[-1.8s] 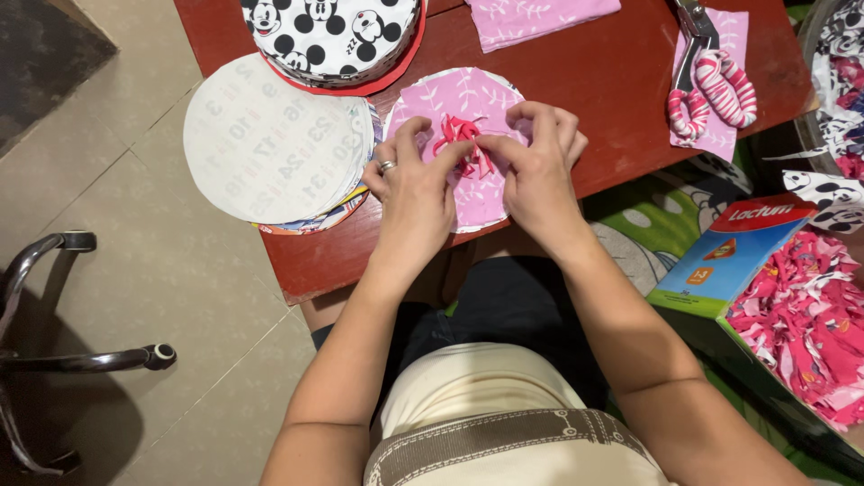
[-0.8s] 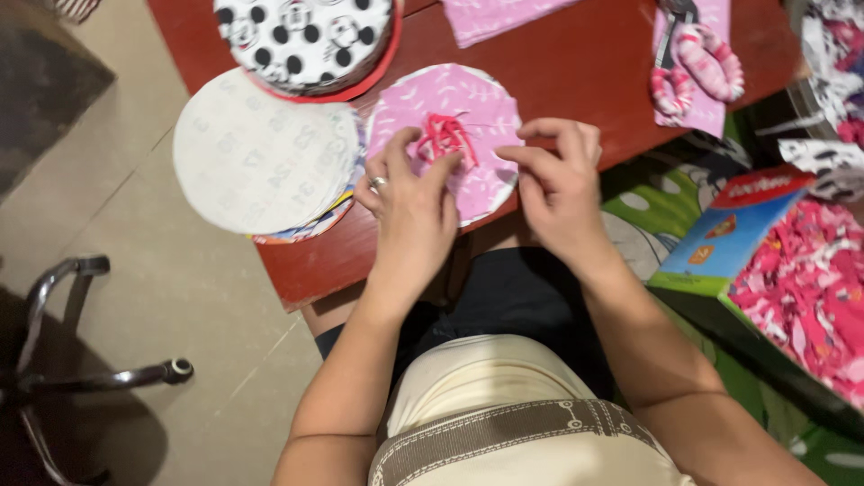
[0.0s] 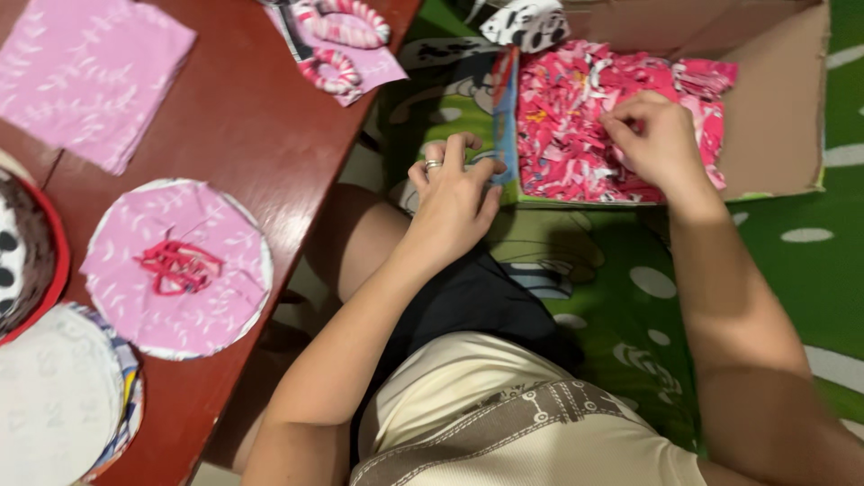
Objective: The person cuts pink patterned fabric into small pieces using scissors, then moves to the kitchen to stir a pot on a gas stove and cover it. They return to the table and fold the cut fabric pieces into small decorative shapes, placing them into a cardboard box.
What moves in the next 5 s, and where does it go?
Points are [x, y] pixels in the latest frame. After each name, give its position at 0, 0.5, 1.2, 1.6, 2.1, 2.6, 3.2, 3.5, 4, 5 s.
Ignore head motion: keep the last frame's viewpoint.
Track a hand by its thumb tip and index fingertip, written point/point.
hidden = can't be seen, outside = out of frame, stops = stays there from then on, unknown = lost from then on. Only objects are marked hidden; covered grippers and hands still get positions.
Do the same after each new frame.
pink and white fabric strip: hidden hidden [587, 94] [405, 145] [119, 275] [175, 255] [185, 260] [184, 252] [164, 246] [193, 260]
left hand: [497, 194]/[500, 171] [507, 188]/[510, 166] [510, 163]/[513, 140] [392, 161]/[402, 139] [129, 279]/[136, 267] [135, 271]/[144, 262] [152, 274]/[141, 255] [164, 258]/[155, 244] [145, 248]/[137, 241] [195, 286]/[181, 273]
right hand: [608, 123]/[609, 116] [592, 114]/[589, 104] [596, 86]/[592, 82] [415, 122]/[407, 120] [106, 262]/[94, 264] [212, 242]/[200, 240] [168, 240]/[143, 246] [185, 228]/[161, 239] [188, 258]/[162, 243] [210, 236]/[184, 246]

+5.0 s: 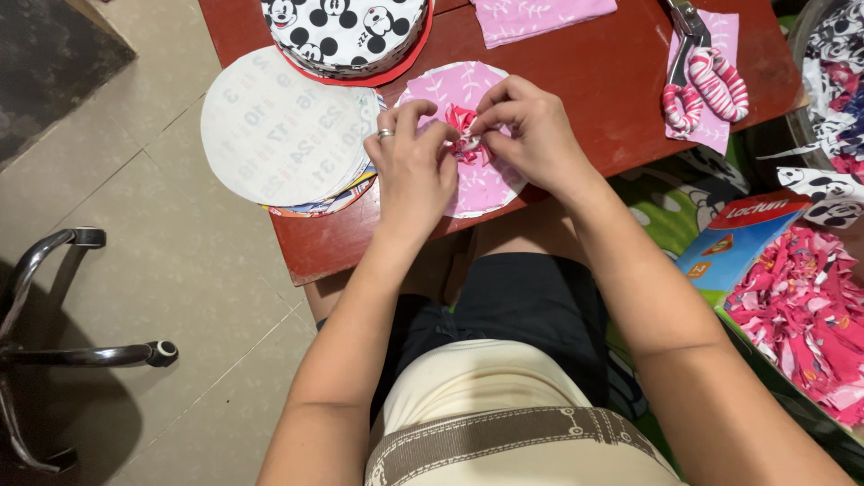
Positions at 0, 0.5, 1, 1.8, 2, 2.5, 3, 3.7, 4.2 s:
left hand: [447, 156]/[454, 141] [460, 170]/[465, 146] [454, 166]/[462, 140] [414, 166]/[416, 150] [443, 144]/[438, 135] [428, 155]/[420, 137] [434, 164]/[424, 163] [439, 160]/[433, 145] [437, 136]/[436, 125]
right hand: [490, 135]/[475, 125] [502, 134]/[486, 130] [503, 146]/[488, 139] [462, 140]/[464, 137] [495, 117]/[499, 113] [491, 129]/[478, 127] [479, 144]/[468, 139] [486, 150]/[463, 141] [468, 157]/[454, 149]

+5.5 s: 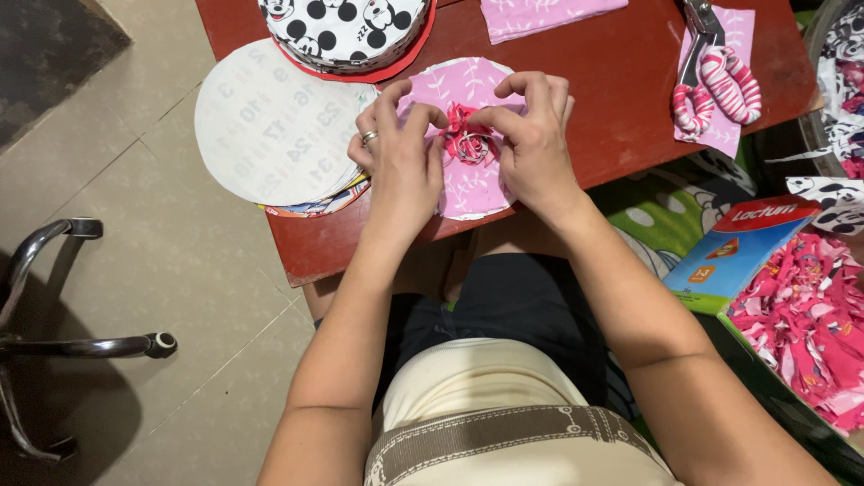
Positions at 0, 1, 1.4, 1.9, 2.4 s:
left hand: [441, 144]/[443, 129] [465, 115]/[455, 114] [474, 108]/[463, 106] [461, 112]/[449, 122] [432, 151]/[437, 105]
right hand: [503, 134]/[475, 126] [489, 104]/[489, 114] [486, 114]/[493, 116] [487, 121]/[510, 132] [485, 154]/[465, 125]

